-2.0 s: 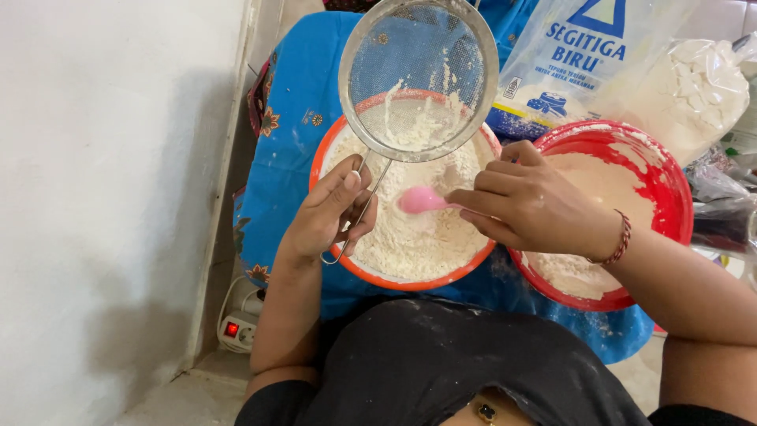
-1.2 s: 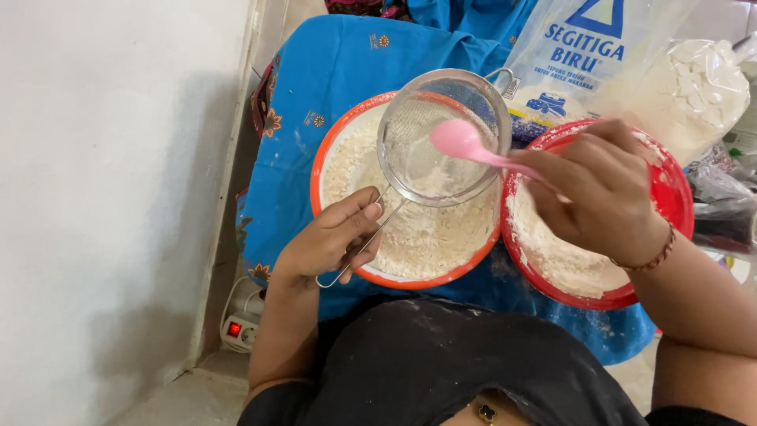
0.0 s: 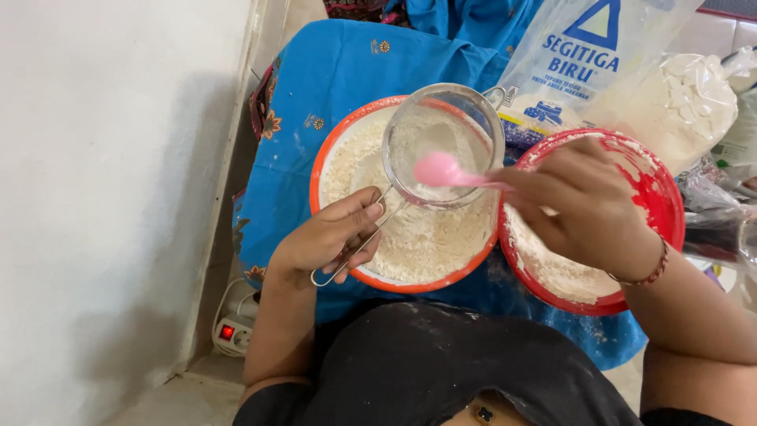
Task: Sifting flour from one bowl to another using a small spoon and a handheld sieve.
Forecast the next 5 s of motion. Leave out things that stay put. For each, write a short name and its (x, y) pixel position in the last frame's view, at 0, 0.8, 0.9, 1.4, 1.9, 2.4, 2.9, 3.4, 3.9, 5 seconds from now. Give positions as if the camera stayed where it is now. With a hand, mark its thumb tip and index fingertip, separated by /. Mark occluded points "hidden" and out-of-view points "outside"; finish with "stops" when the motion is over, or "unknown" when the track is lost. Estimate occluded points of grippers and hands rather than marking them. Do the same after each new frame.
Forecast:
small pink plastic spoon: (461, 179) (501, 156) (463, 183) (605, 187) (561, 198) (612, 196) (558, 143) (505, 141) (472, 141) (532, 132)
right hand: (504, 192)/(492, 179) (539, 183)/(535, 161) (501, 195)/(489, 185) (649, 180)/(648, 179) (584, 184)/(577, 192) (647, 161)/(635, 190) (615, 120)/(589, 125) (549, 110)/(532, 131) (511, 107)/(508, 119) (446, 195)/(430, 166)

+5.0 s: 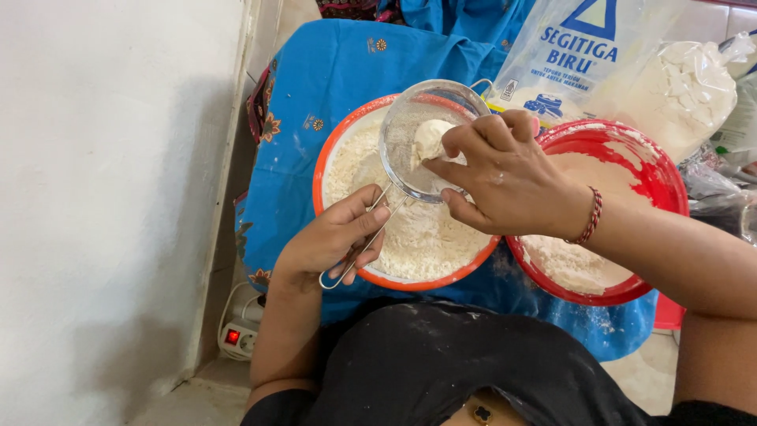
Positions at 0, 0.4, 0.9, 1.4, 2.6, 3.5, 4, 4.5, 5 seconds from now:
small pink plastic spoon: (533, 124) (527, 131) (531, 126) (521, 114) (507, 123) (479, 132) (481, 141) (483, 146) (481, 151)
left hand: (382, 209)/(391, 216) (384, 209)/(387, 221) (382, 211)/(387, 221) (382, 210)/(386, 218) (381, 208)/(388, 218) (381, 206)/(387, 215) (380, 211)/(377, 227) stops
right hand: (448, 191)/(431, 163) (449, 187)/(426, 165) (478, 205)/(448, 192) (470, 201)/(461, 187) (435, 214)/(442, 194) (474, 205)/(474, 196) (652, 156)/(671, 141) (664, 142)/(677, 115) (516, 155)/(521, 132)

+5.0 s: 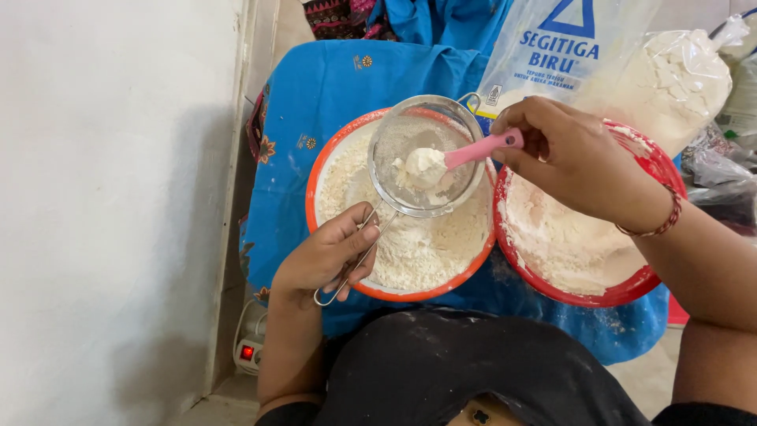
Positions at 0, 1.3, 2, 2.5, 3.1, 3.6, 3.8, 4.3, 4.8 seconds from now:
small pink plastic spoon: (466, 153) (547, 157) (605, 165) (560, 212) (592, 195) (572, 179) (486, 196) (459, 149) (457, 178)
right hand: (500, 154)/(503, 131) (586, 178)/(590, 156) (619, 183)/(619, 170) (570, 229)/(566, 217) (609, 219)/(606, 200) (607, 207)/(622, 178) (517, 221)/(508, 206) (495, 161)/(489, 142) (494, 194)/(488, 181)

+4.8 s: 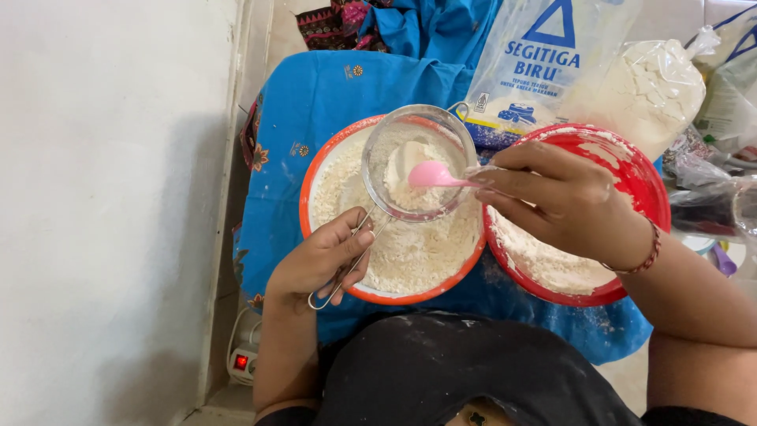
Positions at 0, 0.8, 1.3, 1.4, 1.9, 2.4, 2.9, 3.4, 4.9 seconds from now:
small pink plastic spoon: (452, 181) (434, 182) (445, 165) (447, 157) (431, 195) (437, 195) (452, 155) (439, 196) (440, 194)
right hand: (489, 196)/(483, 183) (455, 203)/(457, 191) (473, 178)/(473, 167) (480, 178)/(480, 165) (466, 204)/(464, 193) (468, 201)/(465, 191) (485, 167)/(485, 158) (478, 199)/(474, 189) (479, 196)/(475, 186)

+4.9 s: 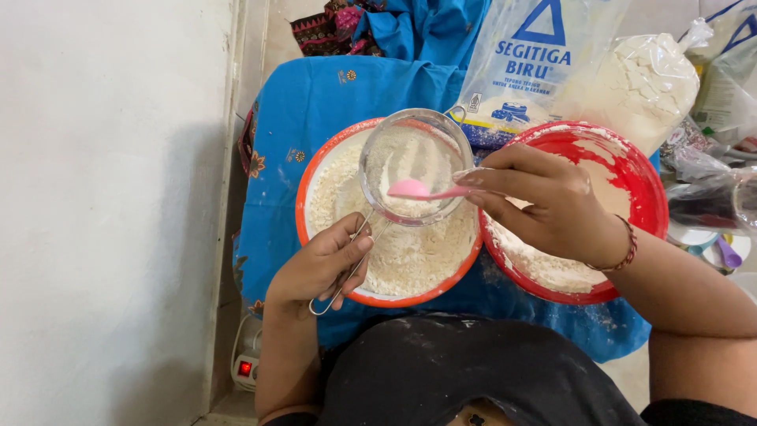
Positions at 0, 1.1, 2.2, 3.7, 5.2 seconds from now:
small pink plastic spoon: (433, 194) (444, 182) (448, 150) (551, 185) (453, 172)
right hand: (472, 195)/(467, 185) (474, 168)/(471, 162) (479, 169)/(478, 156) (569, 184)/(567, 172) (496, 193)/(490, 174)

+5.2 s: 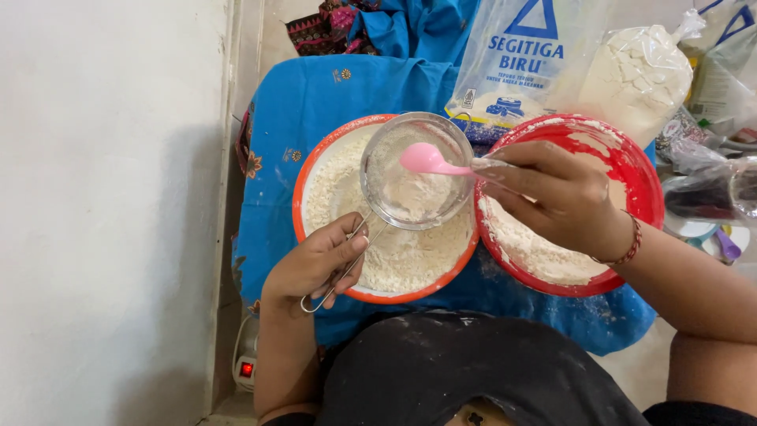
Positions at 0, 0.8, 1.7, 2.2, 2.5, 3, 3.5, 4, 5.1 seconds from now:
small pink plastic spoon: (447, 167) (458, 151) (453, 167) (438, 199) (440, 194) (452, 151) (444, 187) (430, 194) (443, 167)
right hand: (490, 187)/(483, 168) (489, 173)/(488, 164) (486, 168)/(485, 155) (473, 213)/(472, 204) (485, 194)/(480, 181) (487, 167)/(487, 157) (486, 198)/(482, 187) (475, 203)/(469, 194) (480, 174)/(479, 163)

